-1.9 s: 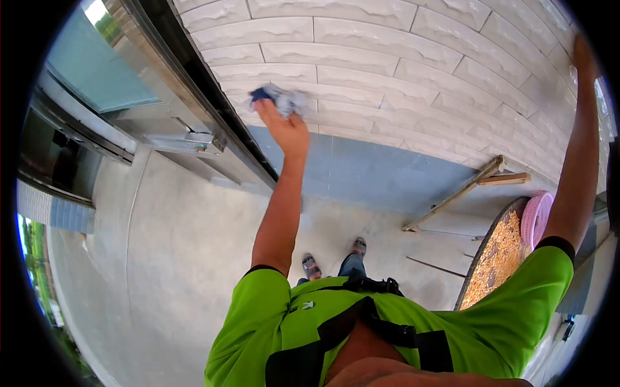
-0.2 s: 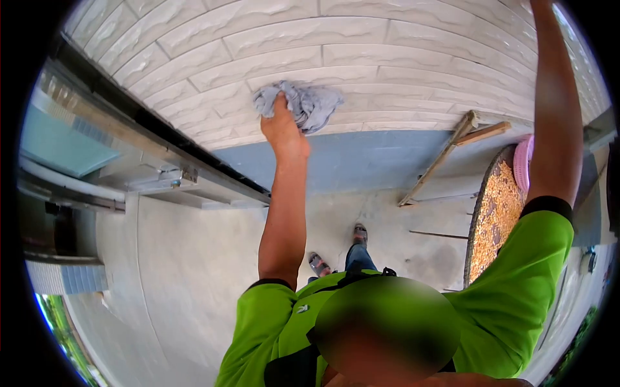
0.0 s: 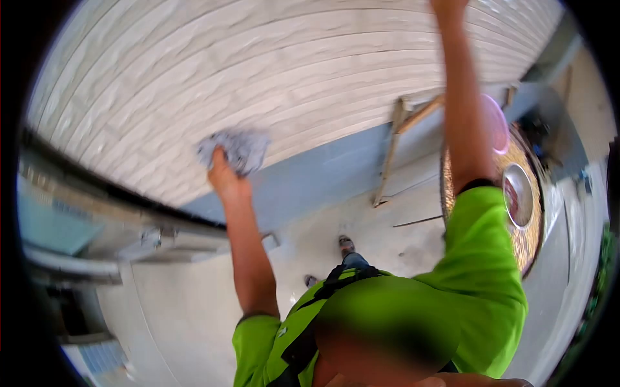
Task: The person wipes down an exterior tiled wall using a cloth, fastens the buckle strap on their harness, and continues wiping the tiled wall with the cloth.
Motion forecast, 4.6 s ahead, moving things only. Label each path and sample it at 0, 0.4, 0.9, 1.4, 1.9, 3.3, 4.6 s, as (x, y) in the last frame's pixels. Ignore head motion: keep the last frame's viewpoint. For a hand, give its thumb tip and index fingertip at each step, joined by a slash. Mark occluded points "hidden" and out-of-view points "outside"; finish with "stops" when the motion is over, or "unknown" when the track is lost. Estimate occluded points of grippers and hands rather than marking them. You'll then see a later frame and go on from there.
gray and navy cloth: (235, 150) (325, 148) (429, 56) (373, 139) (342, 131) (150, 137) (273, 218)
left hand: (217, 143)/(220, 136) (309, 147)/(314, 132) (361, 185)/(364, 184) (386, 223)/(383, 216) (335, 269)/(341, 265) (238, 298)/(247, 290) (259, 326)/(275, 317)
right hand: outside (332, 152)/(330, 125) (409, 69)/(426, 57) (373, 137)/(380, 131) (338, 127)/(348, 119) (151, 128)/(129, 112) (273, 196)/(273, 180)

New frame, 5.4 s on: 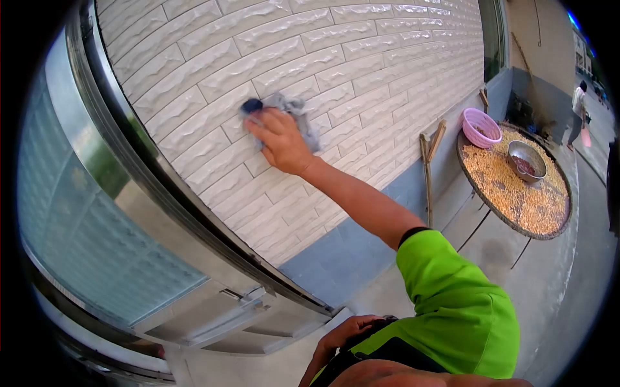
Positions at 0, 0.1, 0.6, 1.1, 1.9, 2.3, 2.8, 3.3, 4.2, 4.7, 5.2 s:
gray and navy cloth: (281, 116) (279, 111) (378, 201) (432, 309) (456, 146) (461, 105) (448, 65) (451, 67) (449, 32) (426, 13) (440, 38)
left hand: (377, 322)/(387, 320) (375, 321)/(383, 316) (380, 338)/(392, 330) (423, 342)/(430, 339) (448, 234)/(448, 232) (403, 133)/(396, 121) (437, 148)/(434, 148) (465, 171)/(471, 181) (457, 175)/(460, 180) (456, 176)/(456, 180) (459, 179)/(460, 183)
right hand: (269, 126)/(258, 109) (268, 128)/(252, 117) (376, 195)/(380, 194) (432, 292)/(436, 295) (459, 140)/(459, 136) (461, 96)/(462, 93) (441, 69)/(443, 55) (443, 68)/(446, 57) (443, 33)/(445, 27) (420, 15)/(422, 4) (433, 43)/(440, 29)

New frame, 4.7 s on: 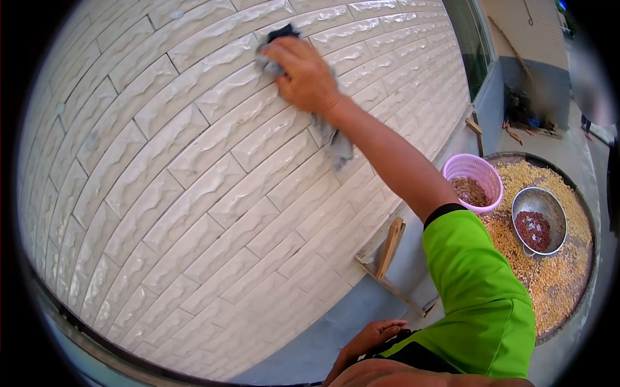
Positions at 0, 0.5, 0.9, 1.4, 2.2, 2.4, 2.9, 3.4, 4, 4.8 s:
gray and navy cloth: (289, 60) (342, 96) (355, 116) (372, 159) (401, 137) (389, 164) (391, 145) (412, 171) (361, 206) (327, 81)
left hand: (398, 325)/(405, 320) (400, 334)/(408, 330) (409, 336)/(416, 330) (406, 336)/(413, 329) (398, 335)/(403, 329) (403, 335)/(408, 328) (402, 335)/(407, 327) (403, 339)/(407, 331) (407, 336)/(412, 328) (405, 327)/(410, 323)
right hand: (278, 71)/(266, 50) (333, 113)/(333, 79) (356, 114)/(341, 92) (356, 177)/(373, 150) (396, 132)/(409, 115) (376, 173)/(401, 151) (389, 149)/(392, 125) (408, 167)/(424, 157) (357, 224)/(357, 194) (336, 101)/(323, 75)

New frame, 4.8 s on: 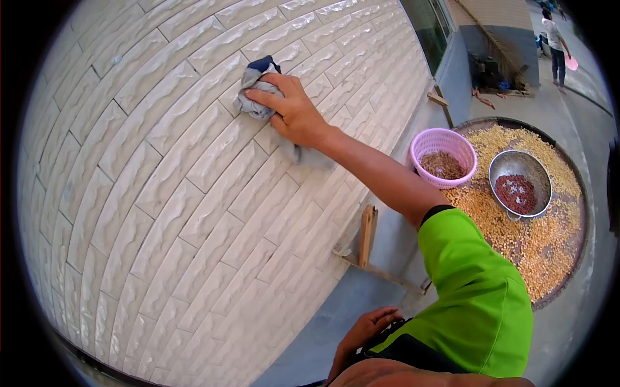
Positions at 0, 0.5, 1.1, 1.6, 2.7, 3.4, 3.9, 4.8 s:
gray and navy cloth: (262, 90) (337, 42) (158, 97) (310, 18) (64, 92) outside outside (357, 74)
right hand: (275, 106)/(255, 86) (331, 48)/(333, 32) (171, 101)/(140, 101) (296, 21)/(301, 0) (70, 96)/(61, 98) outside (340, 9)/outside (352, 84)/(352, 67)

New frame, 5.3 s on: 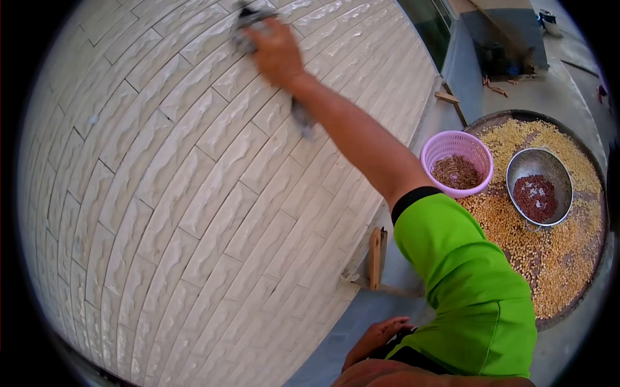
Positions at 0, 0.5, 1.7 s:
gray and navy cloth: (254, 29) (405, 113) (157, 192)
left hand: (399, 322)/(406, 317) (404, 332)/(412, 327) (391, 351)/(400, 343)
right hand: (256, 44)/(245, 28) (398, 116)/(403, 106) (178, 207)/(153, 203)

